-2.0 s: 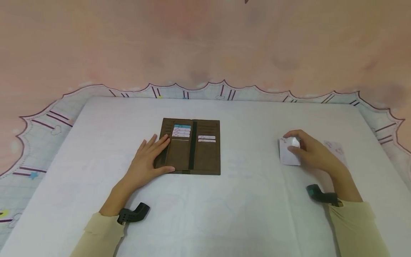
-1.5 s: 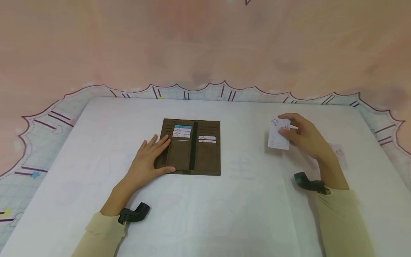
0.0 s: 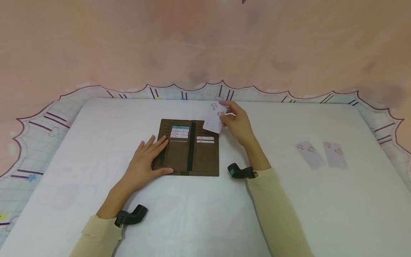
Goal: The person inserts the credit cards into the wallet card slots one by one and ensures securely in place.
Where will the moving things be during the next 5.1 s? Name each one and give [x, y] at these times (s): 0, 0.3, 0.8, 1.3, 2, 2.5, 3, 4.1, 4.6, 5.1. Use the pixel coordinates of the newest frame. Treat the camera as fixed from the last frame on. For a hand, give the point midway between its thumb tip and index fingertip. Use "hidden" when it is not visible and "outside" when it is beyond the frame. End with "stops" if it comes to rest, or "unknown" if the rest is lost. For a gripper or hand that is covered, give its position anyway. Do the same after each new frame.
white card with pink markings: [215, 118] [209, 121] [208, 123] [207, 126] [206, 129] [205, 130] [205, 131] [205, 132] stops
right hand: [216, 109] [210, 113] [209, 115] [208, 119] [206, 120] [205, 123] [205, 125] [206, 127] stops

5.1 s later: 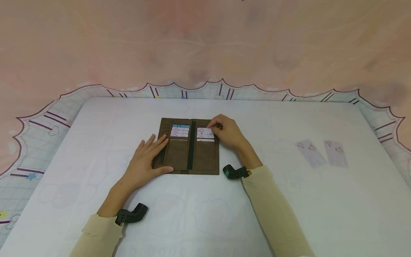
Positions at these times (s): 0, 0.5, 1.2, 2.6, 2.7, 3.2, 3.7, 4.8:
right hand: [207, 128] [207, 130] [207, 131] [209, 130] [209, 130] [209, 131] [215, 121] [298, 138]

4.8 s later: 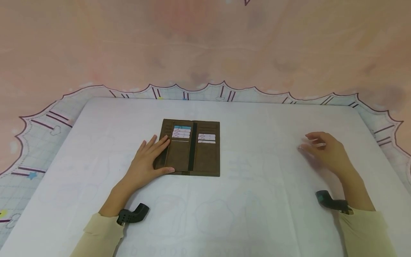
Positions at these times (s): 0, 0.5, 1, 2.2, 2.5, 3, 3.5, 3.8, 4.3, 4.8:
white card with pink markings: [310, 155] [310, 151] [310, 152] [309, 155] [306, 151] [299, 143] [287, 138] [278, 137] [263, 132] [246, 126]
right hand: [300, 140] [300, 145] [299, 143] [304, 141] [302, 137] [295, 128] [284, 123] [276, 122] [260, 118] [245, 114]

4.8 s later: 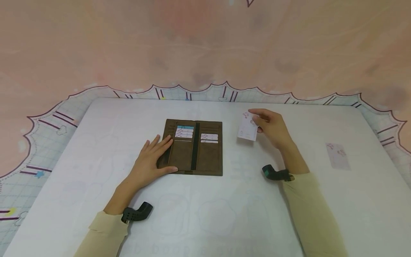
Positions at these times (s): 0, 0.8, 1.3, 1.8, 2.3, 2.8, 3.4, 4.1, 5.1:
white card with pink markings: [249, 126] [228, 119] [218, 118] [213, 120] [211, 122] [211, 123] [210, 124] [209, 127] [210, 128]
right hand: [247, 114] [230, 111] [220, 109] [215, 112] [213, 114] [211, 115] [210, 117] [209, 119] [209, 122]

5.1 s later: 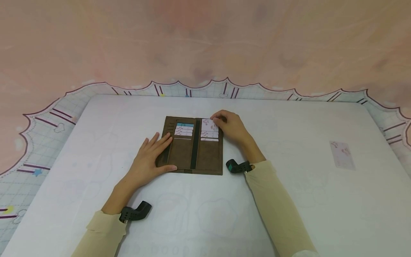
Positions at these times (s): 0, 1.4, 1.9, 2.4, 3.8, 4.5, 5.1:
right hand: [209, 119] [208, 122] [208, 123] [208, 124] [207, 126] [209, 118] [259, 110]

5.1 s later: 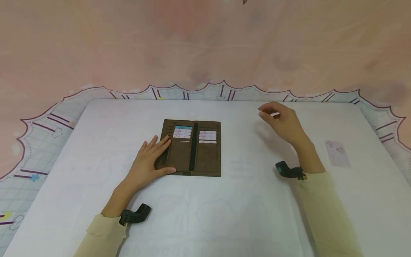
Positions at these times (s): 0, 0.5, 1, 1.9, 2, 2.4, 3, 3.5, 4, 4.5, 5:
white card with pink markings: [338, 153] [338, 153] [338, 153] [339, 149] [339, 149] [338, 149] [336, 147] [322, 134] [299, 116] [275, 109] [255, 104]
right hand: [255, 111] [299, 120] [329, 129] [332, 146] [331, 147] [328, 148] [332, 137] [323, 121] [301, 106] [278, 99] [258, 94]

